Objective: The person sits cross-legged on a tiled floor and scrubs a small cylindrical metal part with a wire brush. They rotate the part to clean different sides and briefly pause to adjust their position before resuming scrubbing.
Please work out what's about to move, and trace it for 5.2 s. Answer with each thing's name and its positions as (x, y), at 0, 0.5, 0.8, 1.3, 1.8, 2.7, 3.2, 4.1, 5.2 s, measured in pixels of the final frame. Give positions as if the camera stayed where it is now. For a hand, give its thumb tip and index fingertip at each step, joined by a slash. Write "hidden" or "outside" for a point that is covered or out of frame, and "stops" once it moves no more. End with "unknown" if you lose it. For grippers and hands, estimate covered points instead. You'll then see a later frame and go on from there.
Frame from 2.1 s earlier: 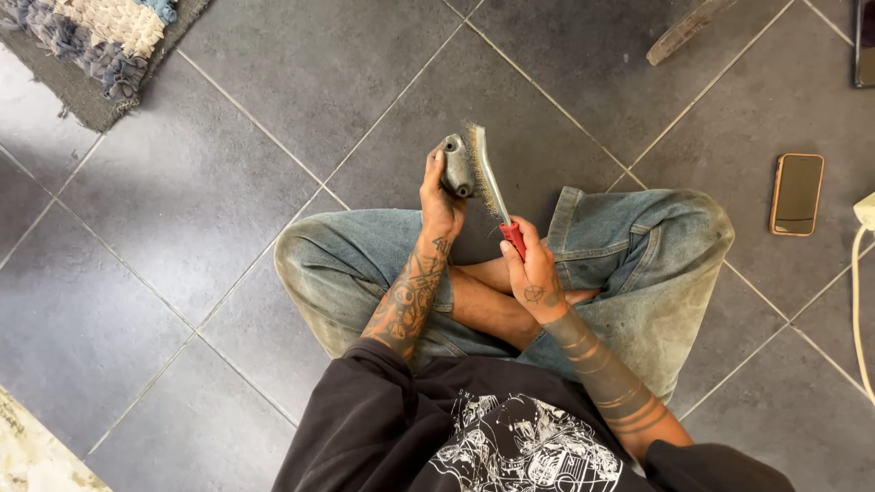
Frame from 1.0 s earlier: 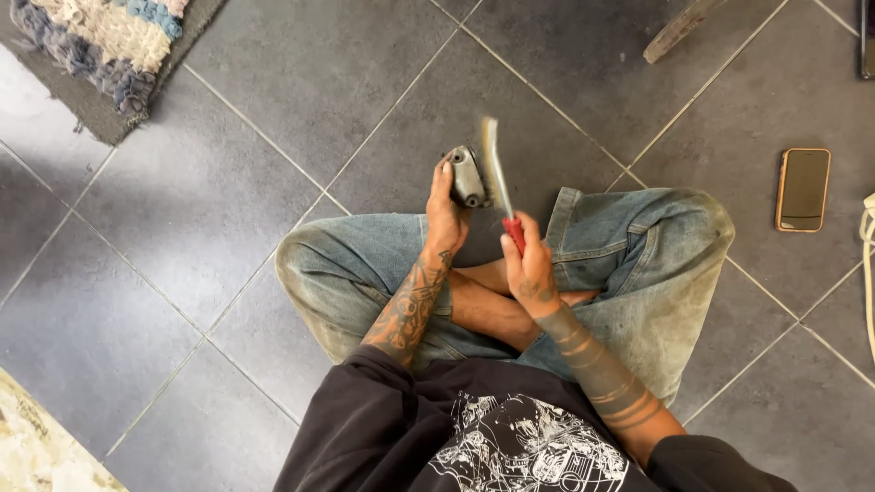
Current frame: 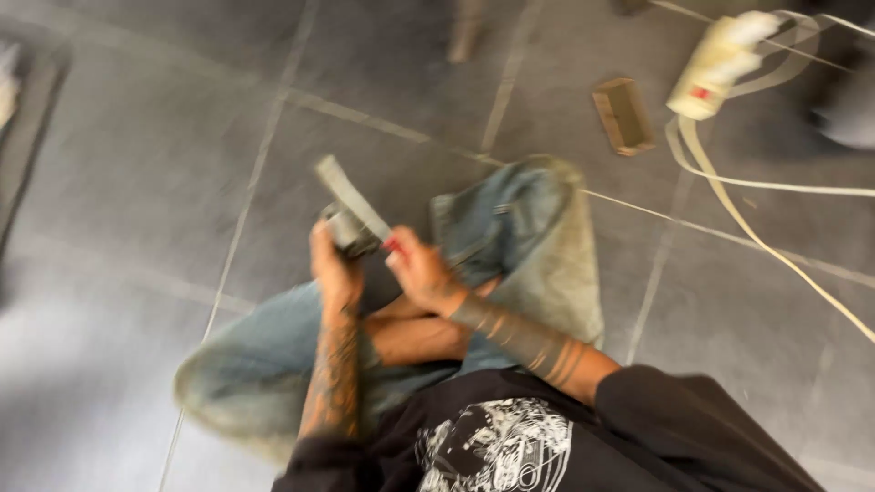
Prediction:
red-handled wire brush: (366, 216) (365, 224) (365, 236) (368, 209) (365, 230) (371, 218) (373, 224) (381, 220) (388, 208)
right hand: (389, 255)/(384, 241) (390, 264)/(387, 239) (391, 273)/(388, 248) (387, 249)/(387, 225) (388, 268)/(385, 244) (385, 255)/(384, 241) (391, 261)/(391, 245) (396, 256)/(398, 244) (404, 245)/(405, 234)

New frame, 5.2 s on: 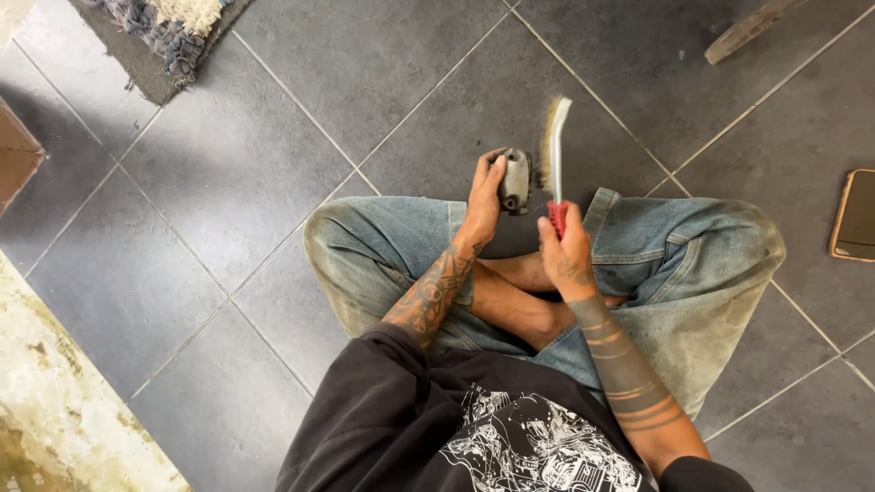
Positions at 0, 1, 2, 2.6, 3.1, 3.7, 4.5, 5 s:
red-handled wire brush: (555, 175) (612, 158) (610, 165) (551, 216) (554, 213) (548, 215) (580, 185) (546, 211)
left hand: (501, 159)/(506, 149) (490, 147)/(532, 151) (501, 158)/(528, 164) (541, 185)/(541, 160) (512, 160)/(534, 159) (499, 160)/(515, 158) (477, 154)/(497, 145) (490, 157)/(511, 147)
right hand: (548, 217)/(554, 208) (601, 199)/(596, 183) (636, 170)/(624, 176) (551, 218)/(568, 211) (556, 213)/(574, 205) (550, 219)/(567, 213) (588, 189)/(602, 190) (548, 214)/(558, 211)

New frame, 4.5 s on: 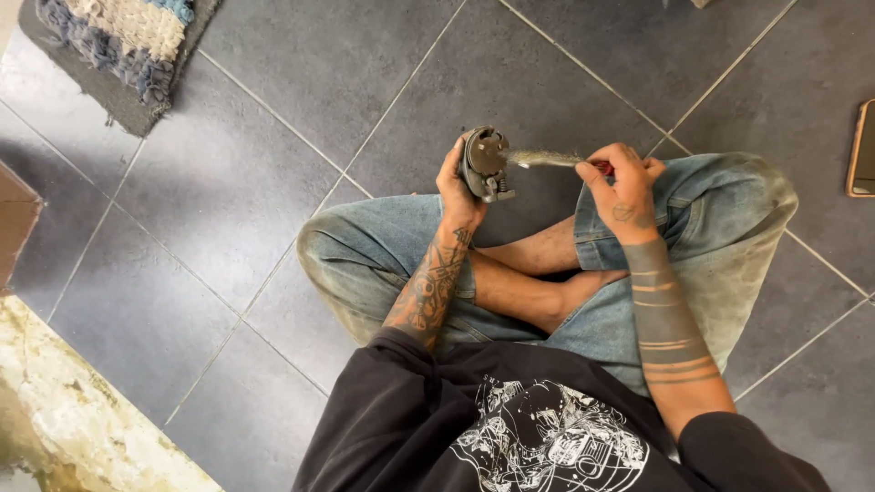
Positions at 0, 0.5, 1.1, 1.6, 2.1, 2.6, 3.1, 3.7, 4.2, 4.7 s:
red-handled wire brush: (566, 161) (534, 194) (547, 188) (551, 180) (536, 199) (561, 171) (552, 185) (560, 154) (542, 187) (538, 175)
small cylindrical gray metal part: (485, 161) (496, 162) (486, 160) (486, 170) (485, 161) (483, 162) (510, 161) (513, 151) (503, 164) (484, 164)
left hand: (458, 144)/(477, 131) (471, 146)/(491, 132) (461, 139)/(482, 131) (461, 143)/(484, 136) (459, 139)/(475, 135) (457, 144)/(471, 140) (499, 155)/(497, 136) (484, 135)/(489, 131) (480, 145)/(491, 142) (468, 144)/(483, 146)
right hand: (575, 165)/(589, 163) (536, 196)/(546, 192) (551, 188)/(559, 183) (557, 181)/(567, 178) (536, 202)/(551, 196) (571, 172)/(587, 168) (564, 187)/(568, 182) (572, 158)/(581, 154) (540, 192)/(556, 182) (535, 179)/(556, 172)

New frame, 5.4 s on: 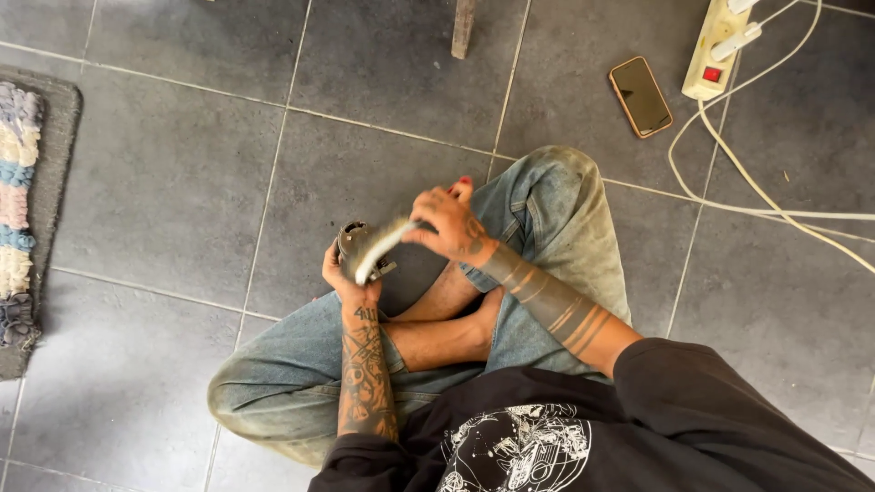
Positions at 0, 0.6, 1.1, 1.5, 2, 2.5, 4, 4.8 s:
left hand: (341, 232)/(352, 235) (344, 237)/(353, 238) (340, 235)/(351, 236) (367, 229)/(355, 227) (344, 235)/(354, 236) (372, 235)/(352, 228) (344, 239)/(352, 232) (342, 230)/(349, 229)

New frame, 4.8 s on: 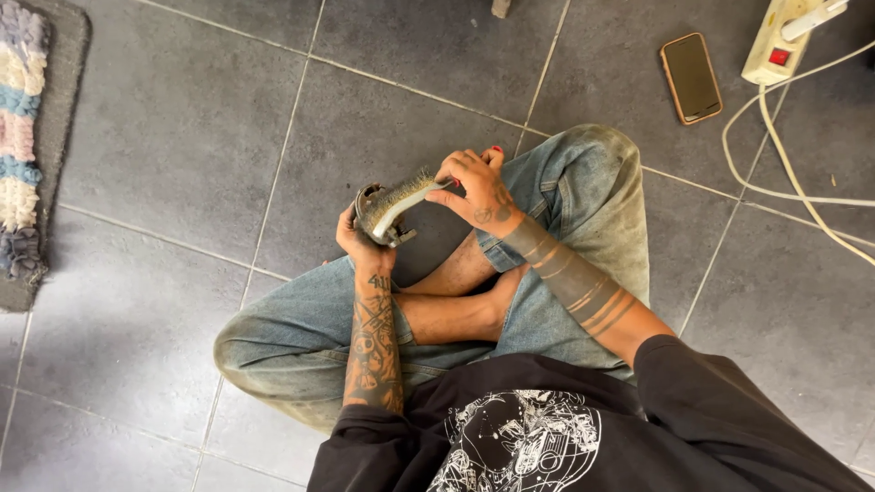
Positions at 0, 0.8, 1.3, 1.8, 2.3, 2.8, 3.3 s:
red-handled wire brush: (424, 193) (425, 190) (417, 200) (425, 202) (428, 183) (437, 176) (440, 169)
small cylindrical gray metal part: (376, 216) (380, 218) (386, 210) (393, 207) (393, 215) (401, 208) (417, 195)
left hand: (360, 196)/(367, 195) (356, 204)/(369, 190) (365, 199)/(375, 191) (365, 199)/(377, 188) (368, 202)/(377, 192) (376, 202)/(384, 191) (395, 185)/(397, 181)
right hand: (424, 197)/(439, 181) (426, 199)/(439, 183) (422, 203)/(434, 187) (430, 208)/(438, 182) (434, 187)/(445, 156) (449, 169)/(445, 177) (418, 177)/(448, 165)

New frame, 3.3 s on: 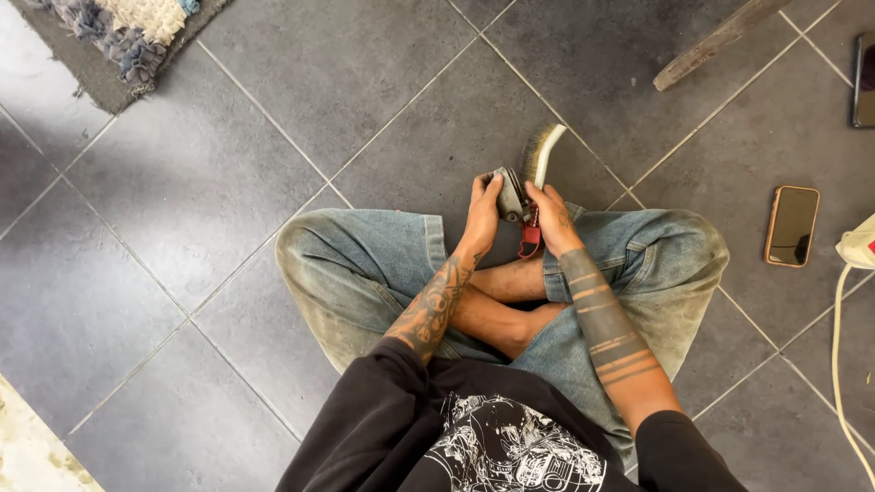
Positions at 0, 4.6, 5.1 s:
small cylindrical gray metal part: (509, 194) (519, 216) (519, 216)
left hand: (505, 175)/(500, 173) (273, 282)/(202, 183) (497, 196)/(488, 172)
right hand: (519, 180)/(541, 185) (698, 186)/(649, 150) (572, 193)/(576, 176)

